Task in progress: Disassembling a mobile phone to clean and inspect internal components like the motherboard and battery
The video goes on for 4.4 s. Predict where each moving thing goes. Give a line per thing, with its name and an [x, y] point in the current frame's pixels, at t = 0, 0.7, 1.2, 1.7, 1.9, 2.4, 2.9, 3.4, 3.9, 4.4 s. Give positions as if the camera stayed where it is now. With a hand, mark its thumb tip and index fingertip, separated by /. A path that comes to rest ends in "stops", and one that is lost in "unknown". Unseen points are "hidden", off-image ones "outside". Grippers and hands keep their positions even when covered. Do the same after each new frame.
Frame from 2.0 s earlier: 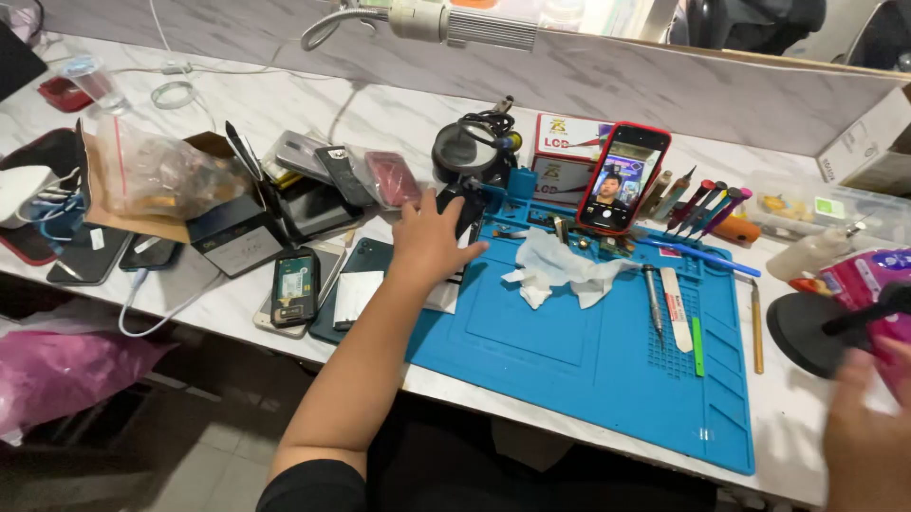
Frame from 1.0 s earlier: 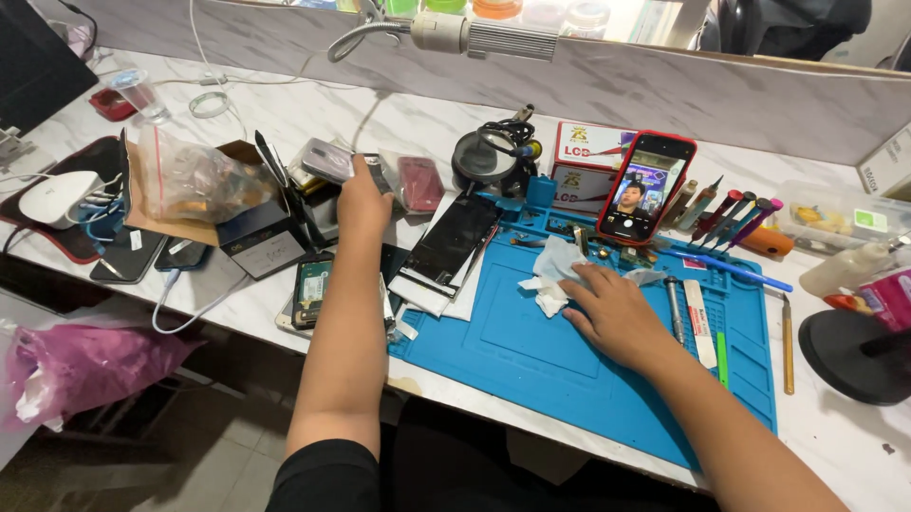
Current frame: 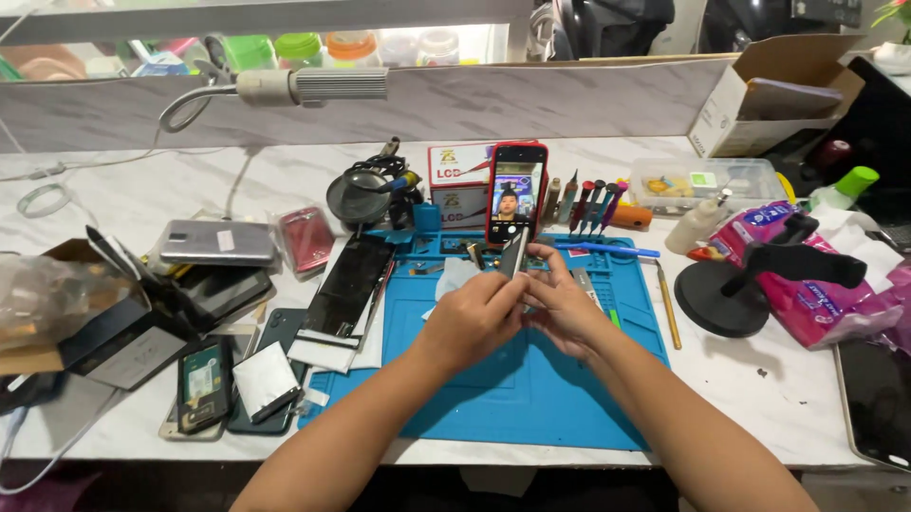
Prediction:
black phone body: [514, 257] [485, 295] [486, 294] [485, 295] [488, 298] [484, 317] [478, 307] [497, 311] [487, 320] [485, 319]
flat metal pry tool with red label: [587, 289] [587, 289] [587, 289] [587, 289] [587, 289] [587, 289] [584, 300] [569, 254] [551, 298] [545, 309]
left hand: [515, 305]/[525, 280] [473, 279]/[477, 261] [471, 276]/[474, 258] [471, 276]/[474, 259] [475, 276]/[484, 260] [500, 311]/[483, 262] [494, 294]/[476, 275] [489, 298]/[494, 284] [482, 286]/[478, 290] [479, 283]/[478, 290]
right hand: [517, 276]/[525, 249] [510, 303]/[499, 250] [512, 305]/[502, 248] [515, 304]/[504, 249] [512, 301]/[500, 250] [492, 313]/[493, 283] [587, 298]/[598, 291] [570, 248]/[569, 234] [509, 307]/[514, 298] [513, 314]/[513, 315]

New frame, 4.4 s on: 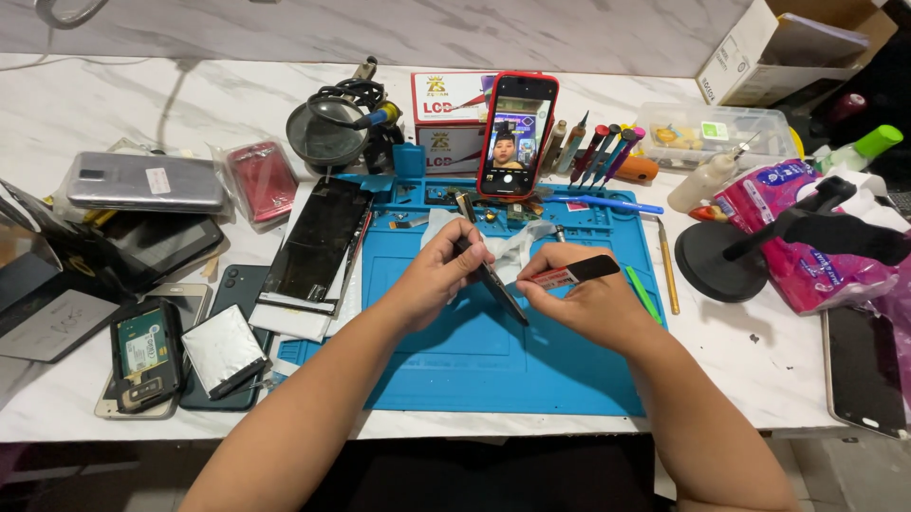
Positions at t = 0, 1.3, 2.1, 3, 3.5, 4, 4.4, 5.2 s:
black phone body: [497, 287] [489, 276] [490, 274] [379, 231] [377, 227] [477, 284] [526, 339] [526, 346]
black phone back cover: [497, 287] [490, 279] [490, 278] [379, 234] [376, 228] [477, 285] [526, 339] [526, 346]
flat metal pry tool with red label: [565, 276] [528, 287] [531, 277] [433, 336] [566, 309] [760, 332] [726, 415] [612, 366]
crumpled white tissue: [491, 245] [491, 245] [491, 245] [435, 263] [528, 226] [799, 304] [792, 326] [792, 326]
left hand: [483, 241]/[479, 248] [480, 236]/[475, 250] [477, 232]/[473, 248] [317, 186]/[319, 182] [307, 179]/[309, 174] [457, 227]/[458, 239] [531, 304]/[522, 294] [531, 307]/[533, 313]
right hand: [524, 280]/[525, 281] [494, 271]/[498, 273] [503, 270]/[510, 273] [452, 311]/[416, 295] [560, 290]/[542, 263] [768, 342]/[769, 312] [666, 357]/[638, 337] [562, 336]/[568, 337]

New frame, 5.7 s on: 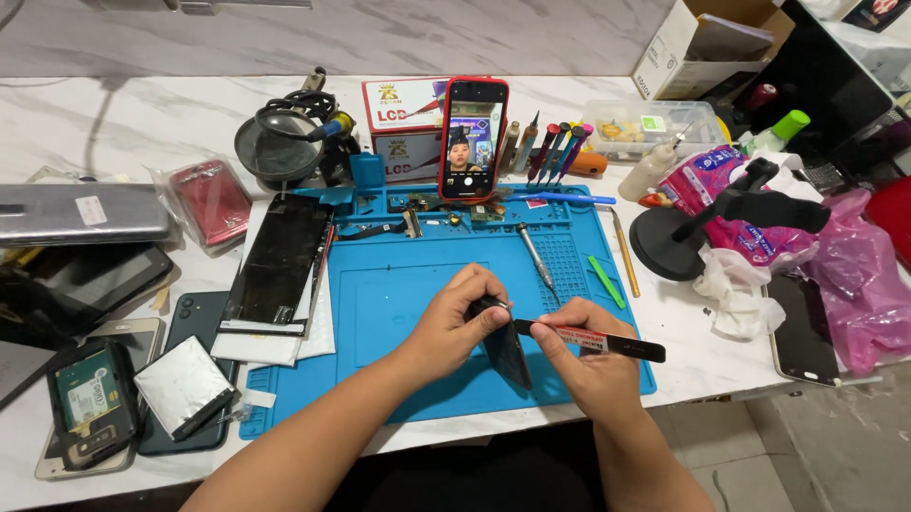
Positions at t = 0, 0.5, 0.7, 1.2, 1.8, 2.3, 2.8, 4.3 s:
black phone body: [504, 344] [495, 331] [463, 293] [463, 297] [464, 302] [450, 277] [471, 288] [486, 286]
black phone back cover: [504, 344] [495, 331] [463, 293] [463, 297] [464, 302] [450, 277] [470, 293] [485, 289]
flat metal pry tool with red label: [589, 340] [571, 318] [512, 254] [486, 205] hidden hidden [575, 252] [572, 291]
smartphone in red case: [473, 139] [473, 139] [473, 139] [473, 139] [471, 125] [446, 94] stops
left hand: [507, 310]/[509, 309] [500, 285]/[494, 293] [443, 242]/[450, 262] [452, 241]/[454, 263] [451, 243]/[454, 267] [424, 227]/[433, 240] [502, 304]/[476, 274] [502, 289]/[476, 274]
right hand: [536, 328]/[543, 326] [516, 310]/[532, 331] [513, 215]/[500, 208] [497, 168]/[479, 160] [484, 63]/[494, 78] [494, 75]/[503, 89] [518, 258]/[518, 247] [505, 276]/[515, 276]

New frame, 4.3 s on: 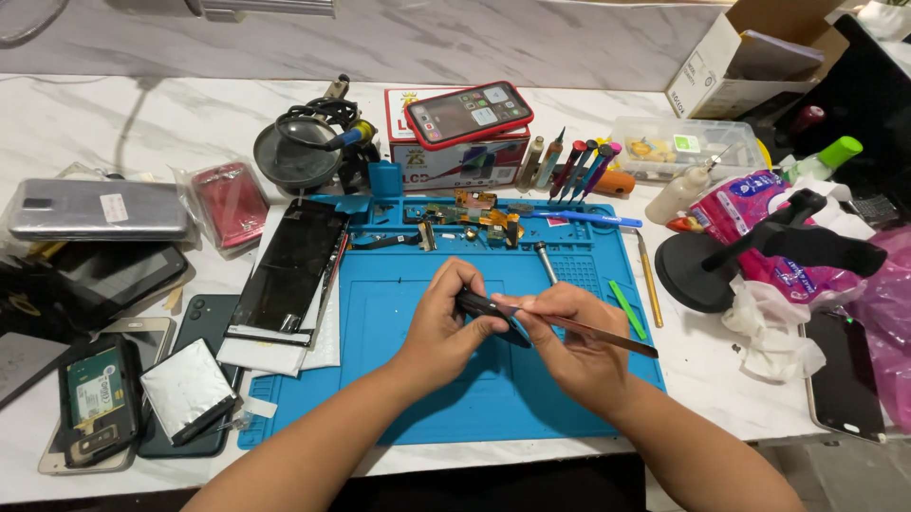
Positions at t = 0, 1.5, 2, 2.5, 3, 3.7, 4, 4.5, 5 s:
black phone body: [491, 313] [455, 299] [454, 292] [492, 282] [494, 279] [496, 280] [502, 286] [508, 291] [486, 310]
black phone back cover: [490, 316] [452, 300] [449, 295] [461, 325] [455, 321] [456, 319] [457, 320] [455, 322] [459, 349]
flat metal pry tool with red label: [581, 329] [525, 343] [528, 316] [551, 267] [565, 251] [578, 255] [592, 265] [595, 266] [559, 274]
left hand: [507, 318]/[482, 299] [491, 299]/[466, 291] [466, 296]/[461, 269] [454, 327]/[471, 251] [436, 318]/[447, 229] [436, 315]/[446, 227] [439, 316]/[456, 233] [467, 281]/[462, 240] [485, 336]/[480, 237]
right hand: [510, 307]/[521, 308] [484, 319]/[481, 328] [481, 311]/[485, 309] [513, 269]/[517, 270] [514, 265]/[519, 262] [526, 264]/[536, 261] [533, 275]/[547, 273] [538, 279]/[557, 274] [508, 292]/[516, 287]

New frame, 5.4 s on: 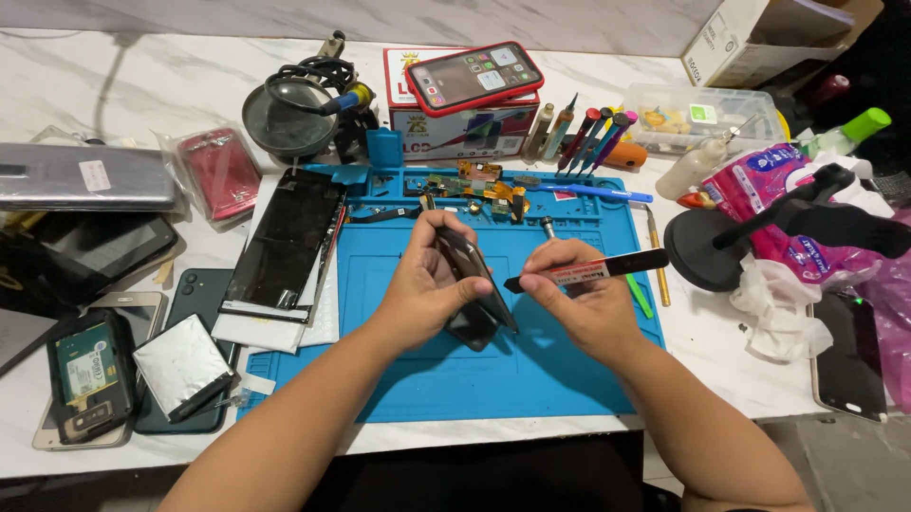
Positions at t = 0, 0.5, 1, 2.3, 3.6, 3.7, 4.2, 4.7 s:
black phone body: [478, 279] [493, 305] [493, 325] [446, 299] [424, 288] [425, 287] [445, 279] [450, 274]
flat metal pry tool with red label: [587, 272] [593, 300] [587, 322] [534, 396] [544, 341] [548, 342] [549, 342] [555, 346]
left hand: [490, 283]/[465, 229] [494, 300]/[474, 255] [485, 325]/[487, 273] [375, 276]/[473, 227] [337, 212]/[420, 208] [338, 212]/[419, 208] [391, 211]/[437, 208] [435, 228]/[437, 224]
right hand: [524, 280]/[530, 269] [522, 304]/[541, 294] [511, 325]/[526, 318] [488, 384]/[459, 348] [491, 328]/[488, 321] [494, 333]/[491, 320] [497, 323]/[491, 307] [501, 314]/[499, 309]

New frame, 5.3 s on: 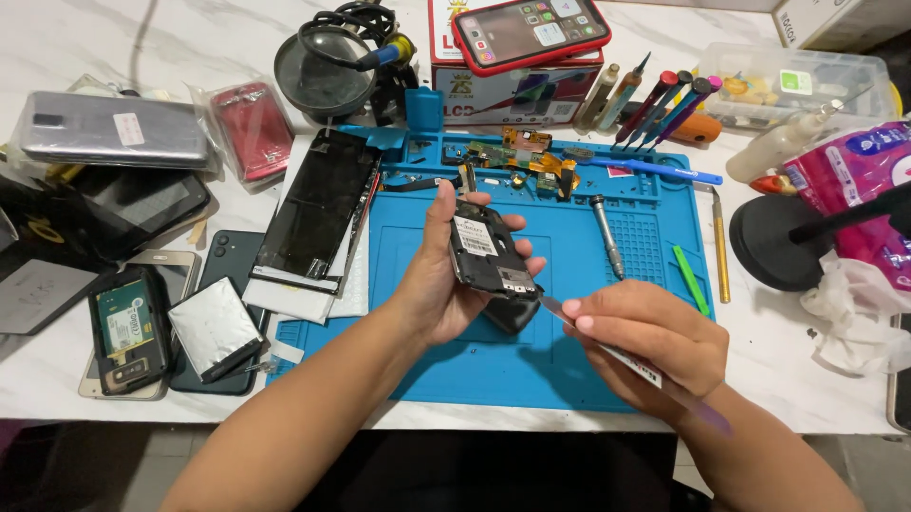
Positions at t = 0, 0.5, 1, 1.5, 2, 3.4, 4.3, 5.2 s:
black phone body: [487, 249] [501, 257] [514, 271] [513, 292] [435, 200] [470, 222] [480, 249] [355, 217]
black phone back cover: [508, 307] [508, 307] [508, 307] [508, 307] [508, 307] [492, 214] [478, 266] [319, 264]
flat metal pry tool with red label: [633, 364] [589, 405] [632, 403] [629, 414] [619, 301] [588, 219] [541, 258] [553, 244]
left hand: [442, 185]/[486, 202] [466, 202]/[495, 205] [476, 204]/[538, 214] [493, 215]/[574, 248] [454, 187]/[457, 152] [410, 188]/[502, 164] [483, 204]/[510, 164] [357, 182]/[344, 99]
right hand: [568, 326]/[572, 327] [552, 329]/[548, 332] [573, 349]/[568, 330] [587, 367]/[572, 353] [611, 278]/[575, 282] [549, 227]/[542, 239] [512, 281]/[498, 273] [551, 264]/[532, 246]

